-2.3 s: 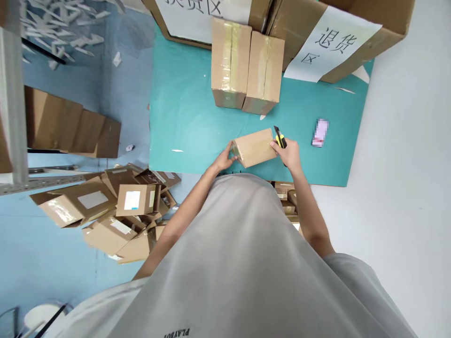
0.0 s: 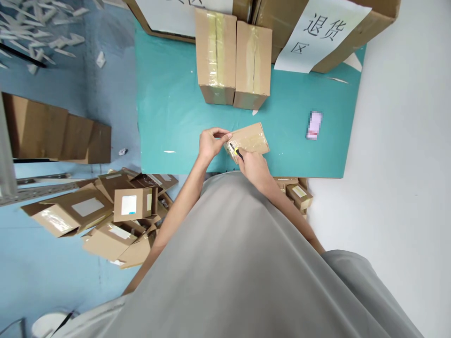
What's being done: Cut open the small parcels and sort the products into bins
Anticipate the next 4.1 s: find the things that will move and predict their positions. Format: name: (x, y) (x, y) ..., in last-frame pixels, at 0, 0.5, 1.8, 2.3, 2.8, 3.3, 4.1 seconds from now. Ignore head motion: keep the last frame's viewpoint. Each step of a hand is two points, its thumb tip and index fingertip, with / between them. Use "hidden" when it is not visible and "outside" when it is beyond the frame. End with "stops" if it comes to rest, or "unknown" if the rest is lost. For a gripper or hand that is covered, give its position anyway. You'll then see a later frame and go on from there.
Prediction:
black and yellow utility knife: (240, 154) (234, 152) (274, 152) (274, 152) (270, 148) (274, 159) (273, 157)
left hand: (234, 135)/(230, 135) (231, 133)/(227, 133) (235, 139)/(237, 129) (261, 159)/(266, 143) stops
right hand: (238, 156)/(238, 154) (234, 156)/(234, 153) (269, 151)/(267, 149) (270, 154)/(269, 145) (269, 154)/(269, 149) (271, 163)/(271, 157) (270, 160)/(271, 153)

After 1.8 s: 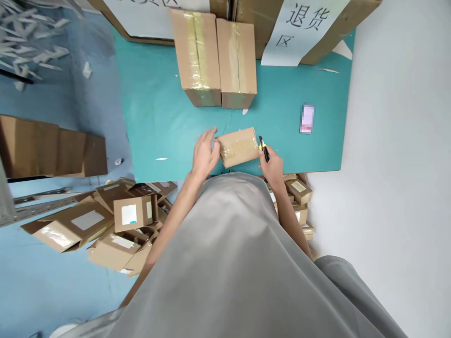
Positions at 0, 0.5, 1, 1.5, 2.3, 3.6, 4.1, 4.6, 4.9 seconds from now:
small cardboard parcel: (238, 147) (238, 144) (237, 144) (239, 145) (239, 145) (218, 151) (223, 148) (227, 152) (227, 156)
black and yellow utility knife: (265, 151) (263, 151) (260, 147) (264, 159) (263, 157) (270, 160) stops
left hand: (225, 140)/(226, 131) (253, 159)/(257, 142) (253, 161)/(257, 143) (252, 161)/(257, 144) (253, 160)/(257, 144) (206, 169)/(206, 155) (200, 153)/(198, 150) (203, 153)/(203, 154) (209, 157)/(203, 160)
right hand: (261, 150)/(259, 148) (262, 153)/(261, 144) (260, 153)/(261, 148) (263, 162)/(264, 156) (262, 160)/(264, 152) (253, 148)/(254, 146) (247, 148)/(245, 143) (245, 150)/(247, 137) (241, 152)/(244, 132)

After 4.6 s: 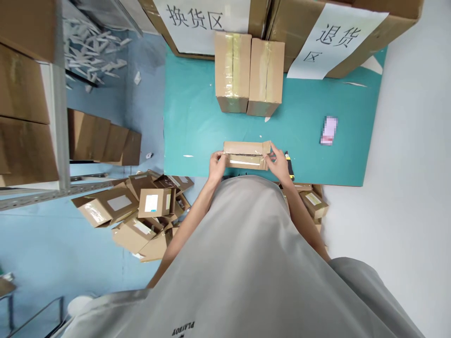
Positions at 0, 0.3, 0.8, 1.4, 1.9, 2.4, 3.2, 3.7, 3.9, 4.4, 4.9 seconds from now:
clear bubble wrap piece: hidden hidden hidden (245, 157) (245, 157) (251, 158) (185, 120) (207, 132) stops
left hand: (225, 154)/(225, 155) (229, 158)/(224, 160) (231, 152)/(228, 159) (240, 173)/(235, 156) (232, 170)/(223, 151) (238, 163)/(242, 153) (184, 125)/(176, 120) (242, 159)/(243, 156) (234, 157)/(240, 148) (233, 154)/(239, 151) (231, 160)/(241, 143)
right hand: (264, 154)/(267, 143) (260, 156)/(265, 137) (257, 154)/(259, 145) (260, 134)/(263, 131) (255, 167)/(256, 159) (261, 165)/(263, 156) unknown

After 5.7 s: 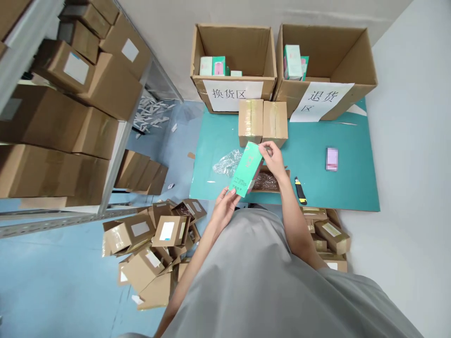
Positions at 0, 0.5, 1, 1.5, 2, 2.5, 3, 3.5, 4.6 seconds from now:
green and pink product box: (246, 169) (238, 181) (212, 190) (220, 201) (224, 197) (228, 183) (224, 186) (222, 195) (223, 195)
left hand: (236, 188)/(231, 187) (229, 200)/(229, 198) (211, 218)/(201, 212) (208, 220)/(209, 215) (221, 219)/(212, 216) (217, 204)/(211, 198) (221, 208)/(211, 196) (206, 210)/(204, 210) (214, 217)/(208, 206)
right hand: (259, 145)/(259, 147) (245, 158)/(249, 156) (211, 175)/(224, 167) (220, 183)/(230, 176) (220, 178)/(228, 172) (231, 166)/(238, 161) (228, 170)/(233, 165) (223, 180)/(228, 169) (226, 181)/(231, 173)

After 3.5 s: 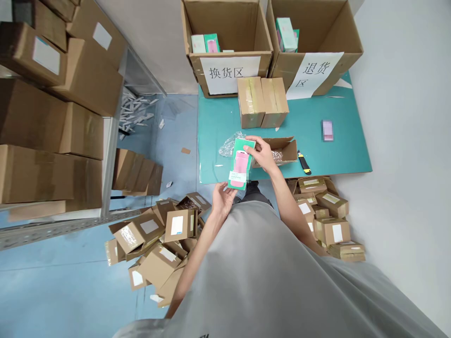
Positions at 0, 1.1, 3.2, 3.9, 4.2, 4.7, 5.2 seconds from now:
green and pink product box: (241, 164) (243, 164) (239, 170) (234, 162) (234, 171) (248, 170) (257, 136)
left hand: (227, 182)/(225, 183) (237, 186)/(227, 180) (227, 178)/(226, 172) (233, 150)/(229, 142) (235, 143)/(234, 142) (243, 172)/(237, 164) (252, 146)/(241, 150)
right hand: (244, 146)/(244, 140) (247, 146)/(246, 142) (241, 180)/(239, 167) (248, 162)/(240, 175) (246, 177)/(240, 190) (262, 157)/(260, 160) (266, 120)/(267, 115)

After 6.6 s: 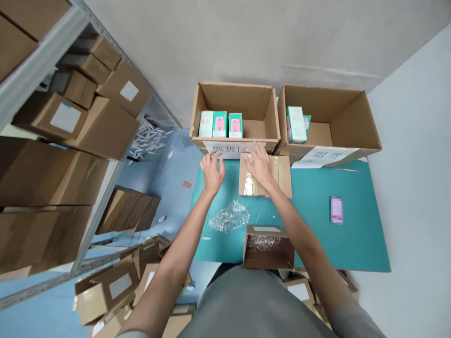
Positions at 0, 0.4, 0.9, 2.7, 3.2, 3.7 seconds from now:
small cardboard parcel: (268, 248) (268, 248) (268, 248) (226, 254) outside outside
clear bubble wrap piece: (230, 217) (236, 222) (263, 250) (218, 264) outside hidden
left hand: (222, 160)/(223, 157) (227, 231)/(228, 222) (244, 249)/(252, 240) (190, 272)/(200, 263) unknown
right hand: (245, 157)/(246, 150) (275, 227)/(275, 219) (269, 267)/(275, 244) (245, 251)/(241, 245) outside/(110, 328) (189, 288)/(191, 290)

